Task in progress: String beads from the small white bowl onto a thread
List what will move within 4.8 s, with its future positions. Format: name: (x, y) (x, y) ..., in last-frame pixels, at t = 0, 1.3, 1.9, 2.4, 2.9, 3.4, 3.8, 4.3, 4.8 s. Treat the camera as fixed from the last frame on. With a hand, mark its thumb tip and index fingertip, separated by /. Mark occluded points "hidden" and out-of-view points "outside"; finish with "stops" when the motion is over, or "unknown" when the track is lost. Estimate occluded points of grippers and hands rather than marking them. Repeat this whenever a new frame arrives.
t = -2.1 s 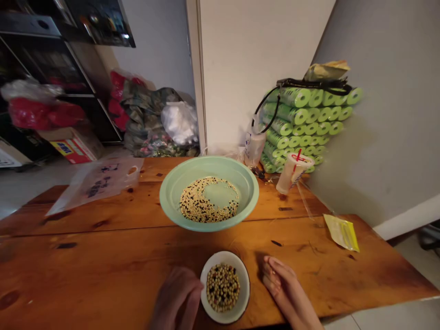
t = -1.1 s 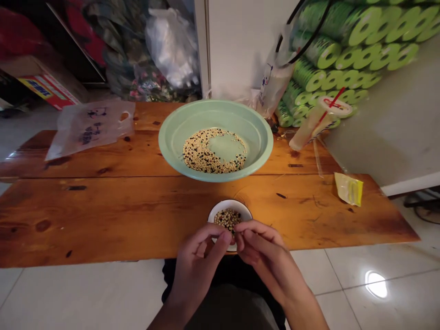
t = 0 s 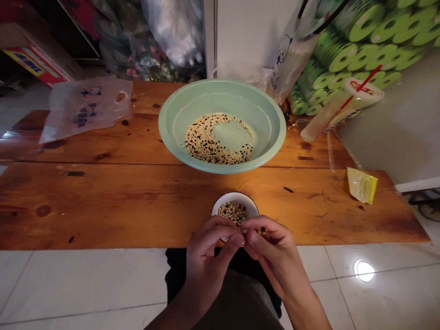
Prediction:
thin thread with strung beads: (253, 231) (249, 225) (247, 236) (247, 235) (245, 234) (245, 236) (243, 239) (242, 237) (240, 237)
left hand: (241, 235)/(247, 240) (229, 235)/(235, 237) (233, 243)/(240, 245) (232, 244)/(240, 244) (233, 244)/(240, 244) (234, 245)/(239, 247) (234, 246)/(239, 248) (232, 246)/(237, 250) (235, 242)/(236, 250)
right hand: (248, 231)/(244, 228) (248, 222)/(244, 219) (255, 225)/(249, 237) (254, 225)/(249, 236) (256, 225)/(247, 236) (254, 231)/(245, 236) (253, 224)/(246, 236) (251, 225)/(246, 236) (247, 222)/(242, 237)

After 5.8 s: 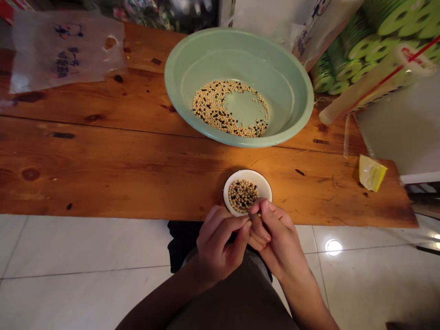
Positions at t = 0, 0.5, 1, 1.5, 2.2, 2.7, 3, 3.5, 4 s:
thin thread with strung beads: (254, 214) (254, 209) (267, 200) (258, 210) (268, 207) stops
left hand: (245, 223)/(252, 227) (247, 216)/(246, 228) (243, 208)/(249, 197) (250, 214)/(256, 216) (238, 205)/(245, 215) (241, 210)/(249, 218) stops
right hand: (262, 200)/(251, 214) (265, 210)/(251, 205) (271, 206)/(267, 202) (263, 205)/(257, 215) (269, 202)/(261, 200) (268, 208)/(267, 207) (267, 208)/(264, 206) (259, 211)/(255, 200) (254, 211)/(254, 207)

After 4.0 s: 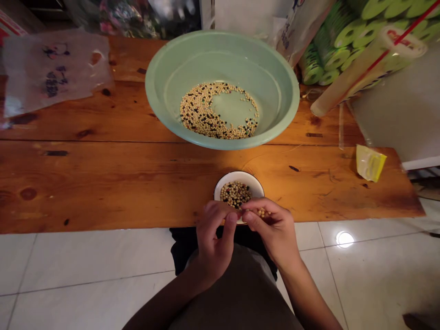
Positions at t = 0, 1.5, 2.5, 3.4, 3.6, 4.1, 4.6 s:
thin thread with strung beads: (256, 213) (256, 211) (266, 214) (264, 214) (265, 214) (257, 202) (258, 214)
left hand: (232, 214)/(240, 224) (233, 215)/(236, 223) (248, 218)/(251, 226) (245, 216)/(247, 225) (245, 215)/(247, 225) (231, 205)/(235, 197) (231, 216)/(236, 224)
right hand: (242, 214)/(242, 210) (256, 204)/(255, 205) (269, 213)/(262, 211) (256, 215)/(250, 215) (252, 215)/(248, 205) (258, 206)/(256, 206) (261, 210)/(258, 208)

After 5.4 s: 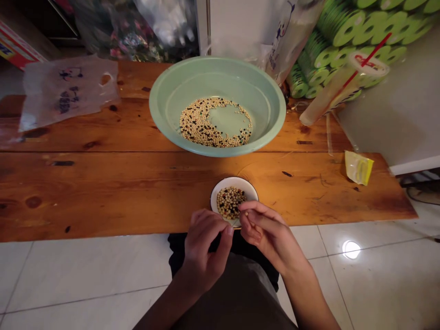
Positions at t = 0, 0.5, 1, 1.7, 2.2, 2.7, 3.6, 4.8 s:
thin thread with strung beads: (247, 214) (245, 221) (245, 222) (243, 221) (249, 204) (249, 209) (247, 217) (244, 215)
left hand: (229, 227)/(234, 238) (230, 229)/(237, 240) (231, 231)/(237, 241) (234, 225)/(238, 231) (232, 210)/(236, 200) (232, 216)/(232, 228) (235, 222)/(240, 228) (235, 220)/(240, 223)
right hand: (248, 214)/(242, 210) (247, 218)/(244, 219) (247, 220)/(245, 220) (246, 219)/(244, 220) (251, 204)/(251, 208) (252, 209)/(253, 212) (250, 214)/(246, 214) (248, 213)/(245, 211)

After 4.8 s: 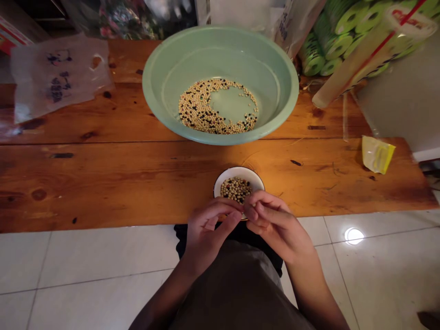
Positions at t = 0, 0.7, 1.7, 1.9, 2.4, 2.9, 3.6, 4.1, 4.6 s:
thin thread with strung beads: (250, 208) (248, 198) (257, 203) (258, 199) (254, 206) (256, 208) (254, 202) (256, 196) (254, 201)
left hand: (241, 213)/(246, 217) (236, 206)/(241, 192) (231, 208)/(235, 215) (236, 214)/(240, 220) (233, 215)/(237, 223) (234, 215)/(238, 223) (239, 209)/(242, 212) (238, 205)/(240, 196) (245, 206)/(249, 200)
right hand: (255, 206)/(251, 204) (251, 200)/(243, 196) (259, 200)/(253, 199) (258, 198)/(263, 215) (257, 206)/(255, 204) (259, 205)/(255, 207) (258, 202)/(255, 201) (263, 200)/(259, 196) (259, 205)/(255, 202)

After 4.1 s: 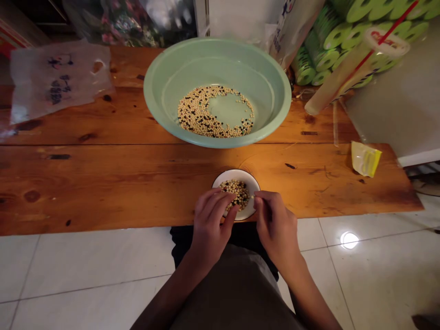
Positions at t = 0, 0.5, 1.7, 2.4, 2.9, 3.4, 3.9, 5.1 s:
thin thread with strung beads: (252, 197) (250, 202) (288, 204) (289, 212) (262, 213) (261, 214) (251, 206) (251, 202)
left hand: (234, 206)/(237, 197) (241, 207)/(245, 201) (245, 203)/(241, 210) (252, 198)/(251, 202) (241, 216)/(244, 222) (242, 216)/(245, 221) (241, 208)/(243, 212) (236, 205)/(238, 211)
right hand: (259, 201)/(254, 197) (254, 205)/(251, 203) (285, 201)/(287, 201) (280, 210)/(282, 206) (255, 217)/(256, 212) (253, 218)/(255, 214) (248, 211)/(248, 208) (256, 202)/(248, 198)

